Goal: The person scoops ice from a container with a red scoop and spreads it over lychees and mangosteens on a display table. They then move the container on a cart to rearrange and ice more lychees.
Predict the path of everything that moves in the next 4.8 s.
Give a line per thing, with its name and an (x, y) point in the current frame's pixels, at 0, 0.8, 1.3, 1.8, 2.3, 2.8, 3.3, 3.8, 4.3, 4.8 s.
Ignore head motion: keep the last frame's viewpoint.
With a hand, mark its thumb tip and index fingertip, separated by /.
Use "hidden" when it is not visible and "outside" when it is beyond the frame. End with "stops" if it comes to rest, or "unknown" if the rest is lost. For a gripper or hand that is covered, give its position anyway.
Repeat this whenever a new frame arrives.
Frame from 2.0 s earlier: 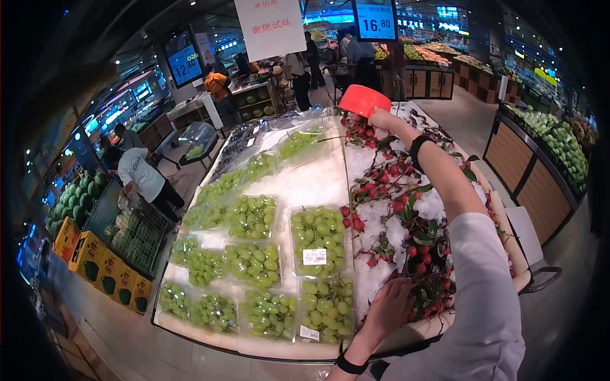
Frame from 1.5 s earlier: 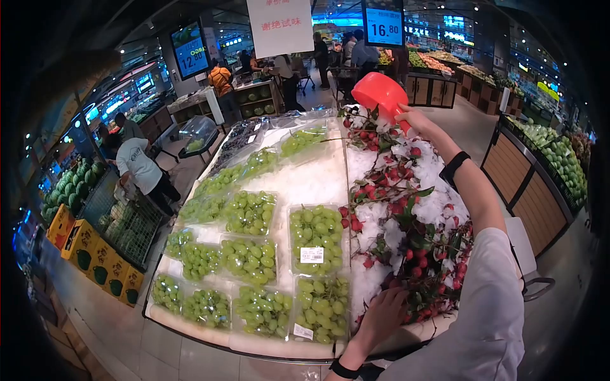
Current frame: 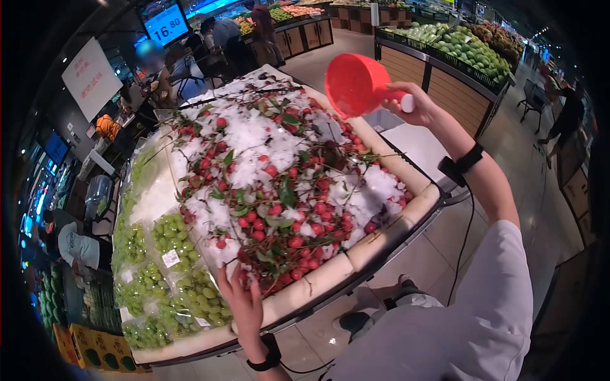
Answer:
red plastic scoop: (359, 86) (483, 124) (453, 117) (434, 124) (428, 163) (416, 149) (398, 162) (385, 169) (397, 180) (420, 163)
left hand: (254, 283)/(239, 266) (334, 184)/(333, 175) (372, 125)/(367, 138) (430, 103)/(429, 108) (436, 189)/(424, 181) (445, 199)/(433, 195) (443, 202)/(435, 202) (442, 201)/(428, 199) (443, 202)/(429, 202) (442, 197)/(428, 198)
right hand: (390, 85)/(384, 92) (497, 134)/(495, 137) (467, 131)/(465, 131) (442, 131)/(441, 133) (422, 174)/(423, 172) (421, 160)/(424, 151) (402, 171)/(407, 168) (397, 177)/(396, 169) (411, 178)/(405, 177) (432, 163)/(428, 158)

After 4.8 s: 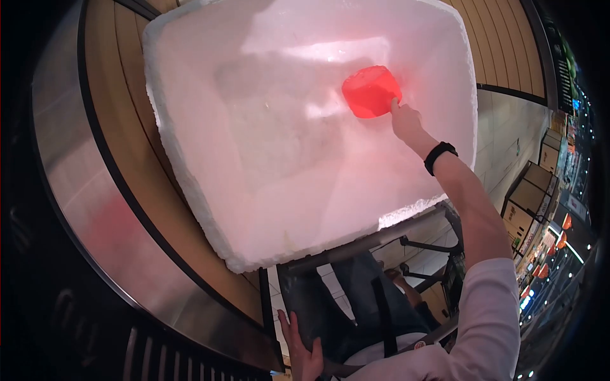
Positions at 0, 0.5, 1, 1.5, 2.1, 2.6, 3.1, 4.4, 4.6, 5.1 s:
red plastic scoop: (372, 92) (399, 129) (362, 87) (325, 106) (258, 150) (261, 165) (323, 156) hidden hidden hidden
right hand: (397, 116)/(396, 96) (437, 137)/(440, 136) (383, 111)/(391, 101) (331, 140)/(346, 124) (288, 193)/(287, 189) (295, 193)/(294, 181) (399, 211)/(371, 188) unknown

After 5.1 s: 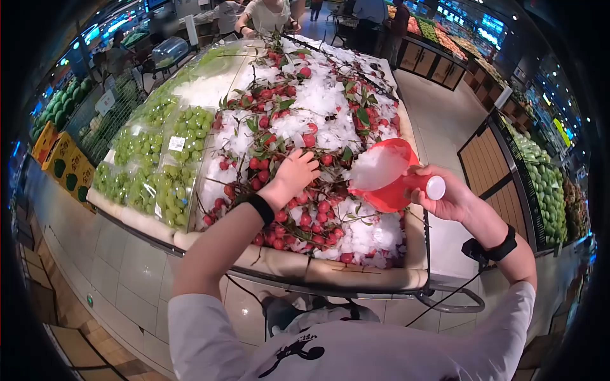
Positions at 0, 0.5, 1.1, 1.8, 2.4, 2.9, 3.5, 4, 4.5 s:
red plastic scoop: (386, 175) (311, 150) (272, 147) (243, 137) (247, 121) (250, 129) (242, 127) (200, 160) (223, 166)
left hand: (301, 180)/(312, 175) (286, 152)/(299, 155) (282, 142)/(294, 145) (279, 132)/(287, 133) (275, 131)/(287, 121) (266, 147)/(283, 129) (250, 154)/(262, 151) (218, 181)/(229, 175) (221, 201)/(226, 189)
right hand: (420, 171)/(411, 170) (313, 147)/(307, 160) (259, 116)/(260, 132) (261, 80)/(247, 109) (228, 76)/(229, 106) (225, 79)/(240, 107) (245, 58)/(248, 98) (195, 102)/(197, 131) (260, 115)/(239, 140)

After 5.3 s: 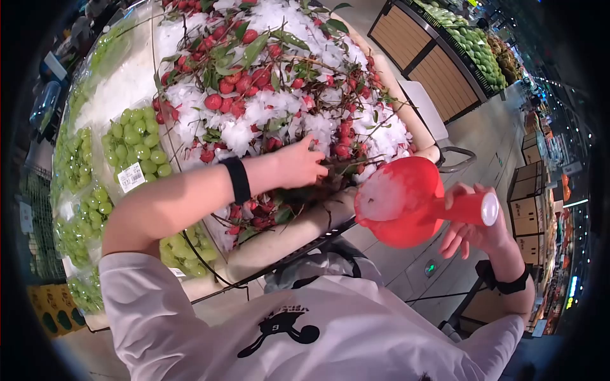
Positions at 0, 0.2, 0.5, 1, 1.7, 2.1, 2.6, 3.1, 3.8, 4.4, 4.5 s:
red plastic scoop: (401, 202) (347, 207) (249, 212) (230, 208) (280, 191) (336, 162) (332, 163) (327, 155) (313, 132) (314, 116) (312, 95)
left hand: (301, 180)/(302, 179) (290, 161)/(298, 161) (267, 157)/(271, 153) (261, 157)/(271, 148) (264, 155)/(270, 144) (265, 154)/(273, 146) (250, 169)/(258, 161) (276, 216)/(277, 213) (300, 203)/(299, 188) (289, 191)/(277, 184) (286, 191)/(273, 183)
right hand: (481, 172)/(445, 204) (401, 120)/(362, 181) (210, 123)/(260, 151) (193, 92)/(232, 127) (310, 74)/(278, 109) (361, 58)/(347, 79) (330, 65)/(333, 75) (299, 64)/(313, 77) (324, 30)/(339, 55) (331, 2)/(339, 27) outside/(350, 7)

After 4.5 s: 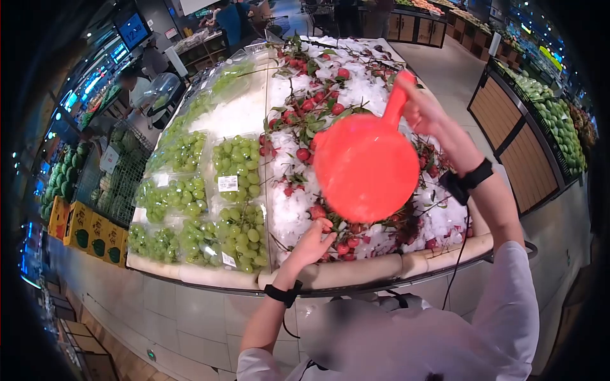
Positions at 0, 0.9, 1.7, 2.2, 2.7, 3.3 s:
red plastic scoop: (366, 168) (518, 153) (549, 211) (541, 179) (488, 192) (481, 195)
left hand: (334, 235)/(328, 226) (306, 177)/(308, 174) (412, 132)/(409, 114) (500, 144)/(497, 135) (501, 239)/(496, 231) (496, 246)/(493, 240)
right hand: (402, 76)/(403, 96) (577, 165)/(550, 153) (555, 241)/(553, 233) (551, 195)/(547, 193) (500, 200)/(495, 199) (492, 204)/(486, 196)

